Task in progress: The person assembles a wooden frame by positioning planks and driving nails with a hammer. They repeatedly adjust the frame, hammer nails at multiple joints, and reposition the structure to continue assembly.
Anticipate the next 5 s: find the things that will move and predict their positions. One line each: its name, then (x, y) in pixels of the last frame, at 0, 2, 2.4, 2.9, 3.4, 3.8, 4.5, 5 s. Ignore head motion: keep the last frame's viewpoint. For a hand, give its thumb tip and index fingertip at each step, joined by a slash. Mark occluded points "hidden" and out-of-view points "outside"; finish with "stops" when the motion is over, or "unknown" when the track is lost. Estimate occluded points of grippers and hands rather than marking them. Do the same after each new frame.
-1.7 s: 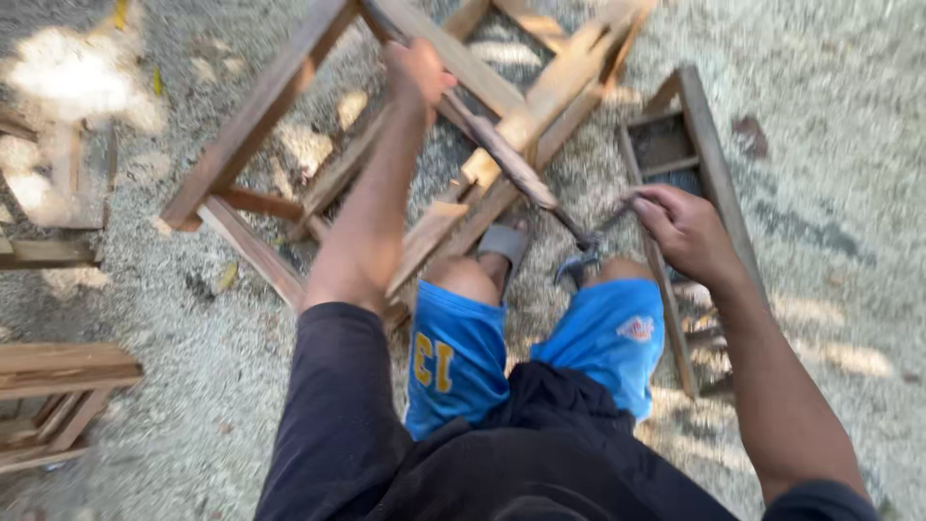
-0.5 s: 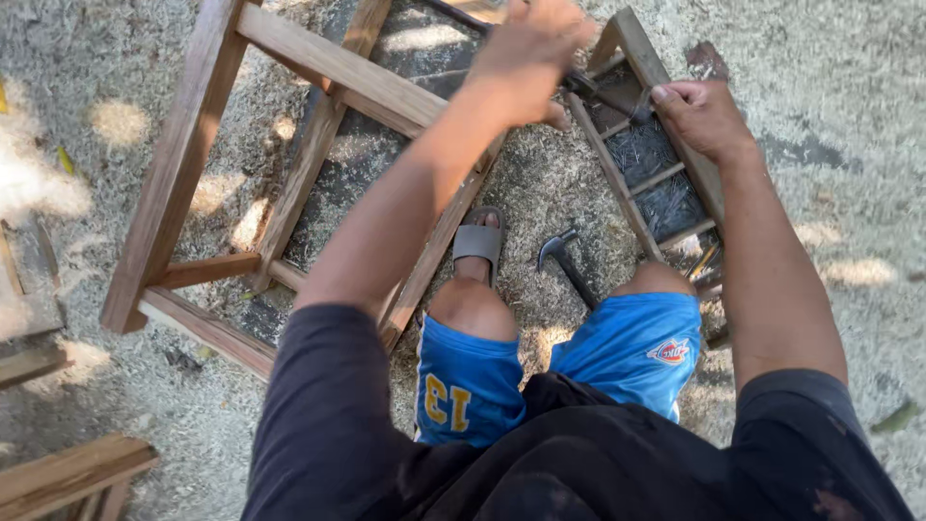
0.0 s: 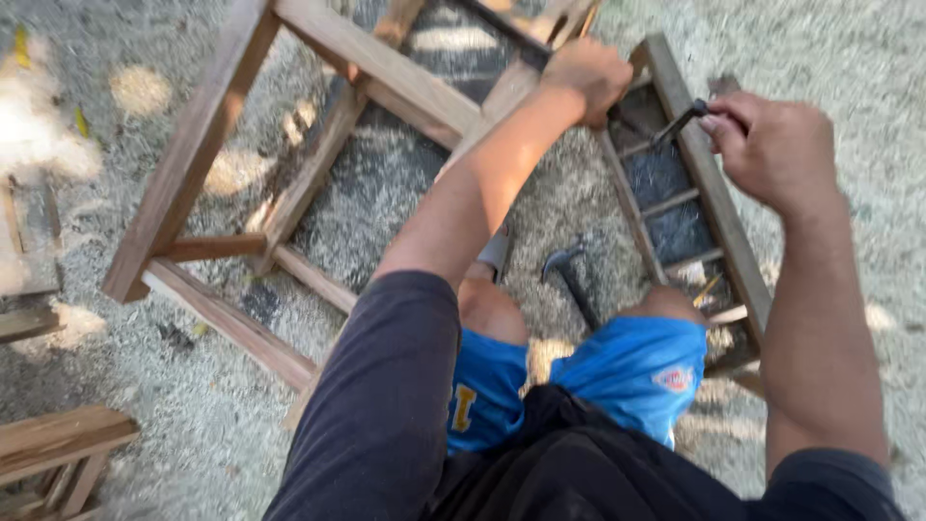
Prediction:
wooden chair frame: (354, 152) (334, 169) (339, 173) (339, 180) (336, 145) (332, 165) stops
long metal bar clamp: (521, 43) (625, 140) (530, 46) (540, 62) (605, 147) stops
left hand: (596, 120)/(599, 98) (596, 135)/(604, 116) (596, 128)/(601, 107) (593, 114)/(602, 106) (585, 154)/(575, 124) (539, 275)/(549, 243) (514, 294)/(515, 265) (534, 306)/(538, 278)
right hand: (714, 119)/(717, 108) (645, 72)/(642, 108) (629, 127)/(664, 92) (647, 129)/(619, 168) (663, 251)/(663, 264) (669, 219)/(677, 215) (663, 176)/(669, 176) (654, 193)/(657, 193)

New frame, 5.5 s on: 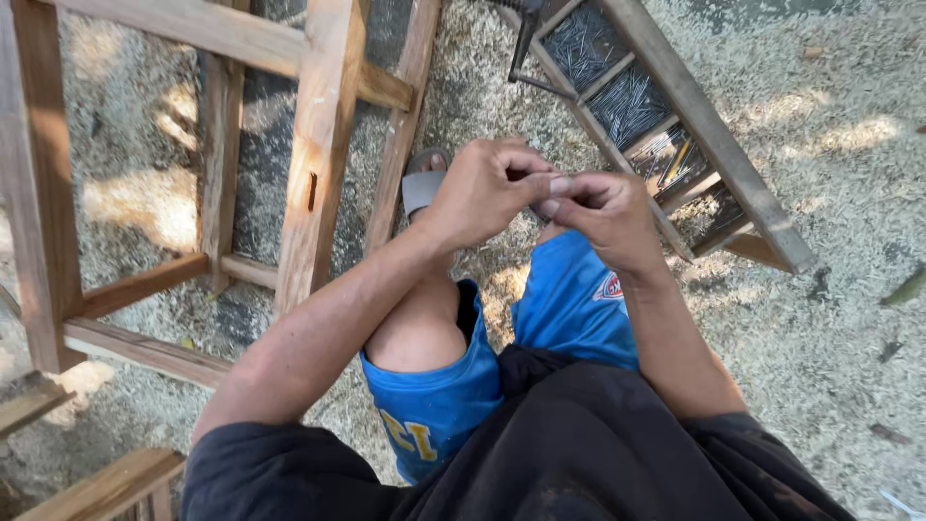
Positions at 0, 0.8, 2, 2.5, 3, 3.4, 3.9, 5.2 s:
wooden chair frame: (217, 145) (217, 145) hidden (347, 186) (366, 188) (382, 191) (389, 183) (359, 230)
claw hammer: (521, 192) (521, 192) (495, 201) (397, 158) (403, 82) (396, 168) (377, 109) (372, 54)
small bunch of nails: (550, 185) (518, 138) hidden hidden hidden hidden hidden hidden
left hand: (561, 183)/(556, 180) (499, 140)/(515, 158) unknown
right hand: (549, 204)/(548, 197) (534, 119)/(537, 89) (505, 171)/(482, 198) (408, 136)/(399, 173) (394, 114)/(417, 131) (409, 181)/(423, 150) (372, 133)/(406, 137) (371, 88)/(408, 111)

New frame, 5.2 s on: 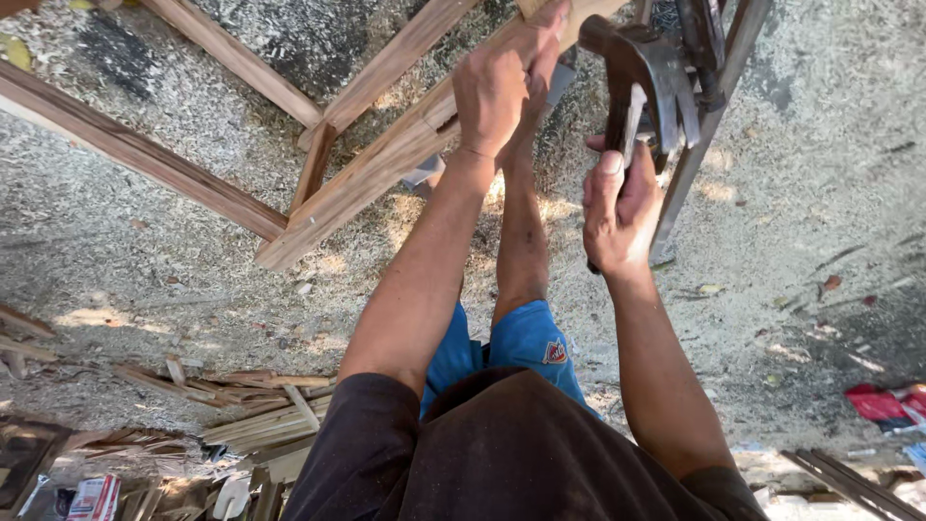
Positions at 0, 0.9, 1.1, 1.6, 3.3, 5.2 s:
wooden chair frame: (383, 72) (357, 85) (353, 82) (356, 97) outside hidden
claw hammer: (625, 116) (698, 132) (601, 105) (649, 58) outside hidden
left hand: (552, 37)/(559, 9) (523, 54)/(508, 26) (511, 58)/(493, 39) (512, 56)/(499, 45) (506, 2)/outside unknown
right hand: (613, 159)/(598, 146) (626, 162)/(637, 133) (586, 136)/(585, 133) (605, 126)/(605, 125) (565, 38)/(583, 29) outside

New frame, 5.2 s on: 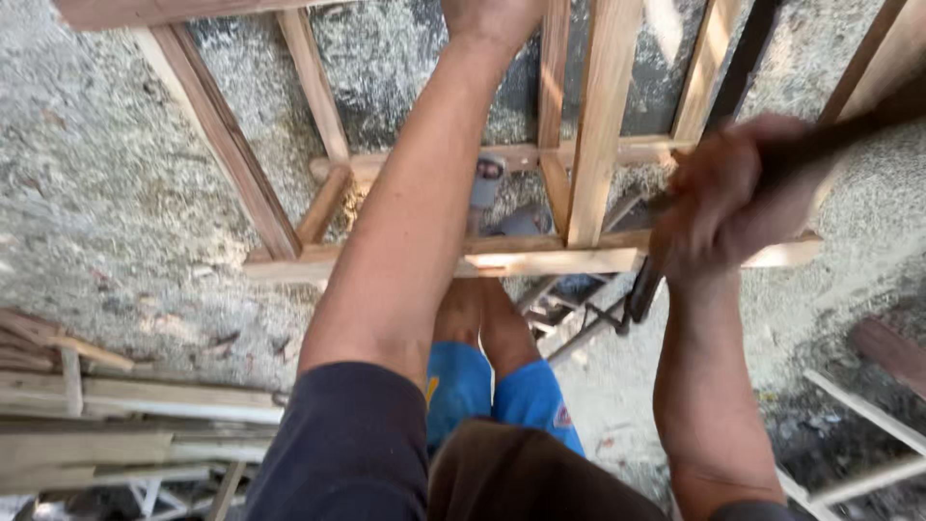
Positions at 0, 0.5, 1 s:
claw hammer: (810, 149) (652, 73) (541, 236)
right hand: (709, 133)/(703, 118) (642, 87)/(647, 80) (530, 255)/(529, 262)

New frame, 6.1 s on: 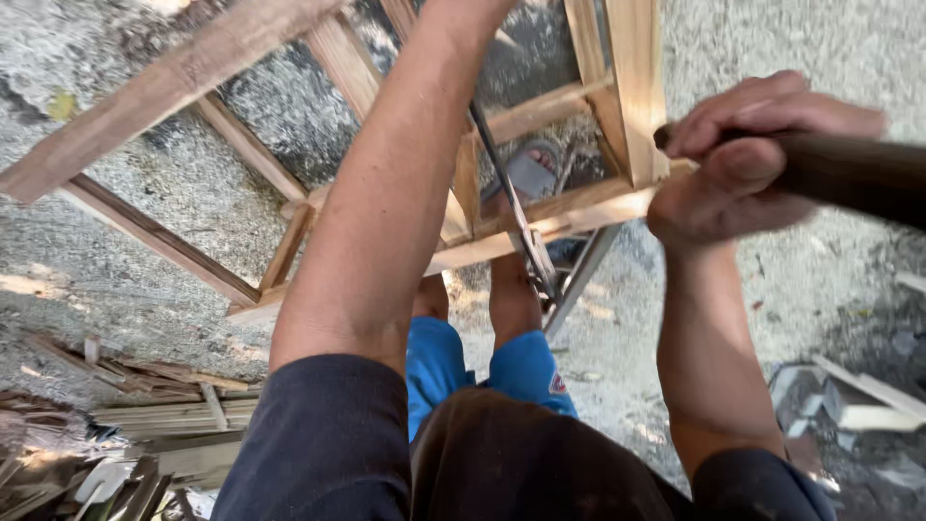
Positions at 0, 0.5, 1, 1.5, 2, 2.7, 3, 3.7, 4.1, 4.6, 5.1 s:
wooden chair frame: hidden hidden hidden (480, 187) (456, 181) (453, 183) (444, 184) (421, 187) (409, 189) (414, 174) (427, 183)
claw hammer: (825, 166) (665, 23) (604, 136) (591, 281) (588, 268) (607, 270) (616, 289) (624, 244) (616, 230) (615, 221) (629, 260)
right hand: (712, 83)/(698, 74) (657, 20)/(664, 28) (613, 184)/(606, 199) (619, 314)/(599, 332) (631, 320)/(606, 328) (640, 330)/(623, 332) (634, 343)/(626, 338) (634, 296)/(627, 305) (637, 294)/(618, 292) (642, 285)/(616, 281) (643, 308)/(626, 310)

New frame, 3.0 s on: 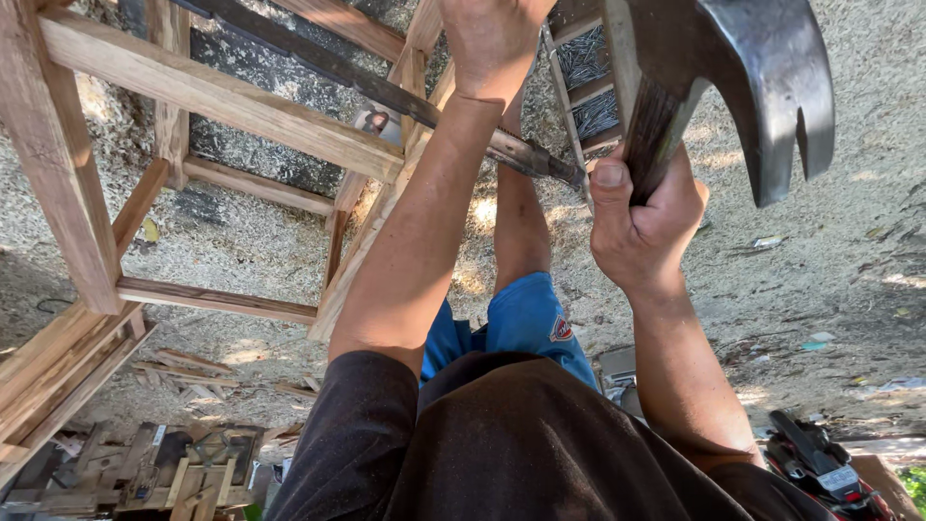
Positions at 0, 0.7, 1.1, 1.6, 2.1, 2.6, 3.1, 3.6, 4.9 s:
wooden chair frame: (245, 111) (244, 131) (244, 140) (243, 121) (258, 122) (302, 114) stops
long metal bar clamp: (340, 69) (340, 69) (340, 69) (340, 69) (340, 69) (394, 100) (376, 91) (324, 62) (579, 143)
claw hammer: (663, 109) (654, 40) (633, 29) (634, 18) (696, 59) (671, 69) stops
right hand: (604, 169)/(615, 168) (606, 100)/(620, 119) (603, 94)/(600, 109) (632, 77)/(608, 96) (685, 111)/(672, 129) (601, 138)/(596, 130) (569, 133)/(549, 129) (580, 143)/(571, 133) (530, 279)/(559, 268)

